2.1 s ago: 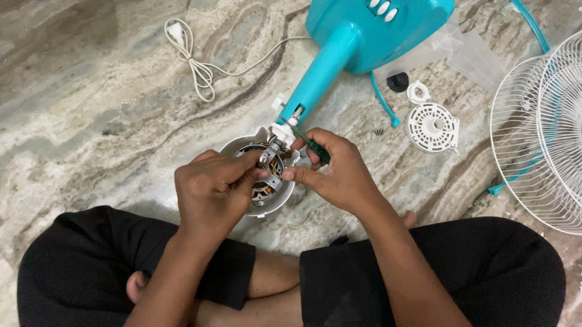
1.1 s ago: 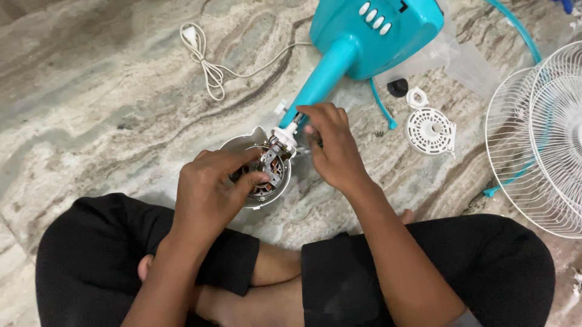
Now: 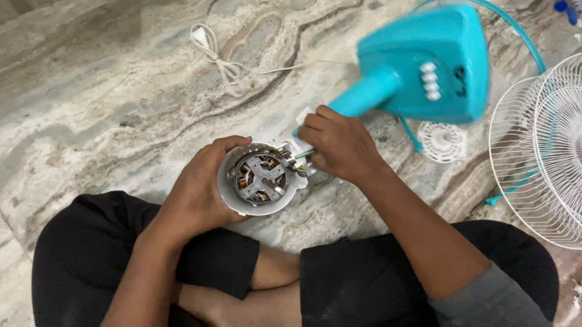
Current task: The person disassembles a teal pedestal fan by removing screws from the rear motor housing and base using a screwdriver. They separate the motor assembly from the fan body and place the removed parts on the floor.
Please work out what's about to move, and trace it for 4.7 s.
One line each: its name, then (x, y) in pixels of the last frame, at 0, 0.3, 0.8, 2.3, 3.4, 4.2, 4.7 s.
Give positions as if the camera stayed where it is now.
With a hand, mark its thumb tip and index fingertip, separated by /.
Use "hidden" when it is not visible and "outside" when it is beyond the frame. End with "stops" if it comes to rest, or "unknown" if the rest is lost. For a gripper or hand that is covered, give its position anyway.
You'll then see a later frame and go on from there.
teal fan body with motor: (368, 94) (389, 127) (392, 126) (397, 135) (417, 132) (410, 139) (411, 139)
white plastic motor cover: (255, 180) (251, 179) (248, 164) (246, 164) (244, 163) (254, 157) (252, 151)
green screwdriver: (306, 153) (311, 171) (305, 168) (320, 155) (320, 156) (328, 149) (335, 147)
left hand: (261, 213)/(247, 142) (252, 213)/(250, 140) (251, 209)/(238, 131) (247, 200)/(231, 130) (249, 200)/(233, 129) (251, 204)/(210, 121) (249, 194)/(225, 129)
right hand: (315, 154)/(303, 138) (321, 175)/(309, 152) (315, 160)/(298, 143) (324, 166)/(308, 142) (327, 166)/(312, 143) (331, 162)/(318, 139) (332, 164)/(320, 135)

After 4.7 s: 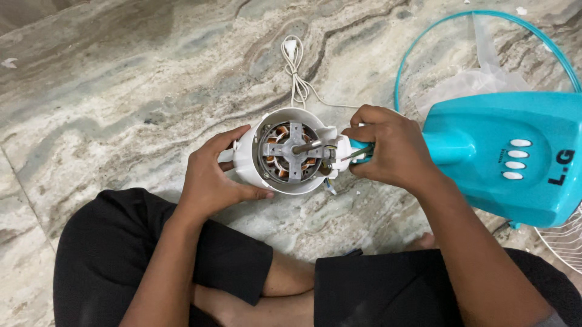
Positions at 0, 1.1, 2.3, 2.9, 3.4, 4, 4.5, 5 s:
teal fan body with motor: (442, 148) (453, 143) (442, 144) (425, 142) (426, 157) (430, 160) (434, 171) (434, 171)
white plastic motor cover: (276, 153) (265, 155) (169, 106) (214, 96) (219, 94) (233, 66) (355, 78) (521, 64)
green screwdriver: (359, 153) (371, 154) (355, 154) (333, 162) (327, 161) (335, 154) (437, 122) hidden
small white plastic knob pin: hidden hidden (246, 155) (244, 173) hidden hidden hidden hidden
left hand: (270, 196)/(250, 129) (254, 194)/(239, 134) (191, 151)/(123, 113) (232, 150)/(187, 100) (247, 151)/(206, 101) (264, 135)/(221, 75) (333, 151)/(313, 53) (426, 159)/(409, 31)
right hand: (356, 170)/(345, 140) (363, 170)/(349, 136) (353, 170)/(341, 143) (340, 176)/(327, 154) (332, 191)/(327, 156) (331, 172)/(324, 146) (383, 157)/(426, 61) (485, 139)/(576, 36)

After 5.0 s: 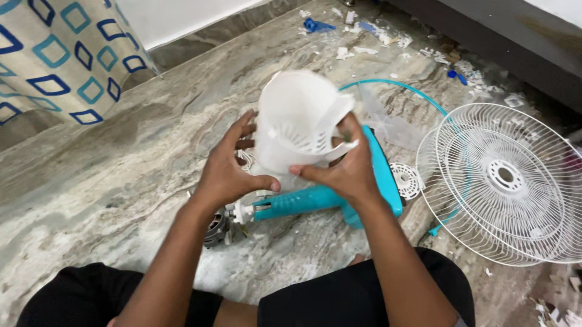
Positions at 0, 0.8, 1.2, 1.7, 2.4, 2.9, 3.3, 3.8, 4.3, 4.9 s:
teal fan body with motor: (318, 198) (319, 201) (300, 215) (286, 216) (285, 213) (287, 208) (283, 208) (285, 210) (277, 220) (277, 220)
white plastic motor cover: (300, 124) (423, 75) (389, 109) (380, 158) (362, 109) (349, 97) (349, 98) (347, 105) stops
green screwdriver: hidden hidden (417, 111) (407, 157) (383, 122) (361, 110) (362, 115) (373, 123) (290, 178) (252, 235)
left hand: (279, 189)/(251, 114) (290, 221)/(305, 192) (270, 228)/(288, 202) (254, 229)/(272, 203) (254, 226)/(272, 200) (258, 222)/(270, 198) (256, 222)/(269, 195) (253, 230)/(264, 192) (207, 212)/(203, 193) (153, 200)/(109, 181)
right hand: (293, 169)/(321, 107) (402, 108)/(432, 84) (370, 127)/(410, 112) (372, 183)/(411, 147) (342, 127)/(382, 122) (329, 113)/(368, 110) (334, 126)/(379, 110) (356, 129)/(374, 113) (290, 194)/(293, 173) (247, 238)/(247, 223)

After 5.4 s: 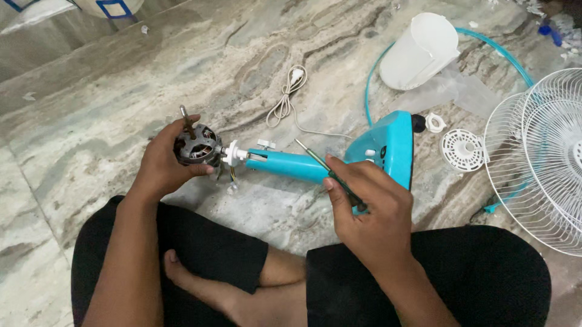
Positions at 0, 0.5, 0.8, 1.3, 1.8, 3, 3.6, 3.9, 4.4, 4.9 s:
teal fan body with motor: (315, 169) (326, 169) (324, 172) (325, 168) (319, 166) (302, 155) (291, 154) (291, 154) (291, 154) (285, 153)
green screwdriver: (332, 175) (387, 154) (389, 153) (388, 151) (377, 149) (339, 153) (360, 150) (375, 150) (418, 138) (372, 138)
small white plastic knob pin: hidden hidden hidden hidden hidden hidden (158, 127) (199, 148) (267, 183) (299, 208)
left hand: (213, 174)/(199, 121) (212, 166)/(198, 125) (211, 165)/(196, 117) (212, 159)/(198, 124) (209, 152)/(200, 99) (197, 127)/(177, 78) (186, 116)/(169, 101) (218, 139)/(211, 132) (290, 188)/(276, 159) (322, 211)/(307, 160)
right hand: (326, 179)/(329, 156) (375, 155)/(385, 141) (378, 155)/(386, 142) (378, 151)/(386, 139) (366, 150)/(375, 138) (327, 154)/(335, 141) (353, 149)/(354, 138) (370, 149)/(371, 137) (426, 142)/(426, 133) (365, 150)/(381, 134)

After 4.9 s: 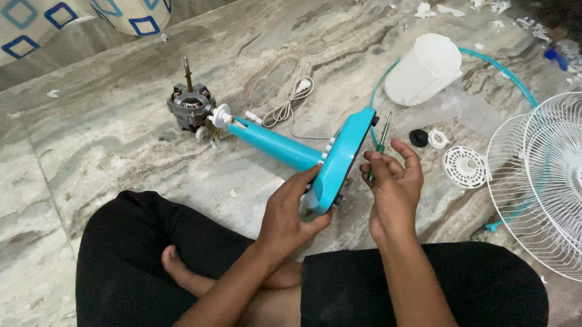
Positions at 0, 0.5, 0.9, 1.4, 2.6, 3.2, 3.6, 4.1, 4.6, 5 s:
teal fan body with motor: (298, 156) (250, 133) (232, 129) (228, 128) (308, 83) (263, 101) (225, 123) (222, 124) (253, 112) (259, 108)
green screwdriver: (381, 147) (351, 155) (312, 162) (274, 189) (357, 105) (314, 126) (329, 130) (326, 127) (351, 129) (292, 171)
small white plastic knob pin: (308, 209) (240, 181) (216, 183) (209, 165) hidden hidden hidden hidden (225, 152) (225, 151)
left hand: (331, 214)/(318, 163) (267, 184)/(259, 139) (245, 184)/(234, 140) (240, 178)/(217, 139) (298, 77)/(297, 87) (260, 100)/(262, 103) (204, 131)/(211, 130) (210, 161)/(200, 138) (243, 153)/(233, 124) (246, 153)/(236, 124)
right hand: (374, 158)/(390, 144) (348, 165)/(350, 152) (309, 174)/(311, 161) (272, 201)/(272, 181) (328, 111)/(346, 108) (292, 133)/(304, 134) (302, 142)/(319, 130) (297, 143)/(315, 130) (331, 127)/(342, 129) (295, 177)/(283, 177)

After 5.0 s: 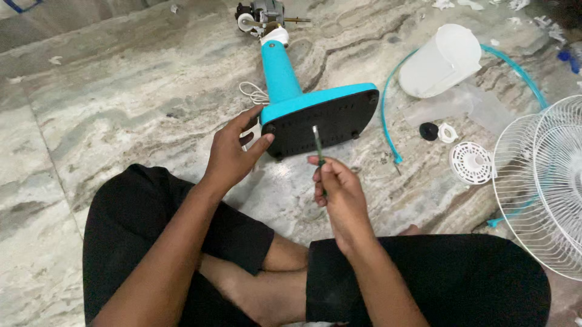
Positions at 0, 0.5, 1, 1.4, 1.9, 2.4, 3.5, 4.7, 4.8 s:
green screwdriver: (320, 159) (289, 162) (284, 161) (282, 160) (284, 159) (285, 158) (286, 158) (296, 157) (298, 159)
small white plastic knob pin: (248, 134) (253, 127) (256, 127) (253, 127) (255, 127) (256, 126) (257, 128) (262, 129) (262, 130)
left hand: (270, 138)/(260, 105) (270, 132)/(268, 101) (272, 133)/(268, 95) (271, 135)/(267, 96) (272, 134)/(268, 97) (272, 134)/(268, 96) (273, 134)/(271, 98) (277, 133)/(276, 101) (277, 133)/(276, 100)
right hand: (325, 166)/(309, 164) (284, 173)/(285, 162) (279, 175)/(282, 168) (278, 175)/(280, 169) (284, 170)/(282, 168) (286, 167)/(283, 169) (286, 167)/(283, 168) (293, 159)/(297, 151) (294, 163)/(298, 154)

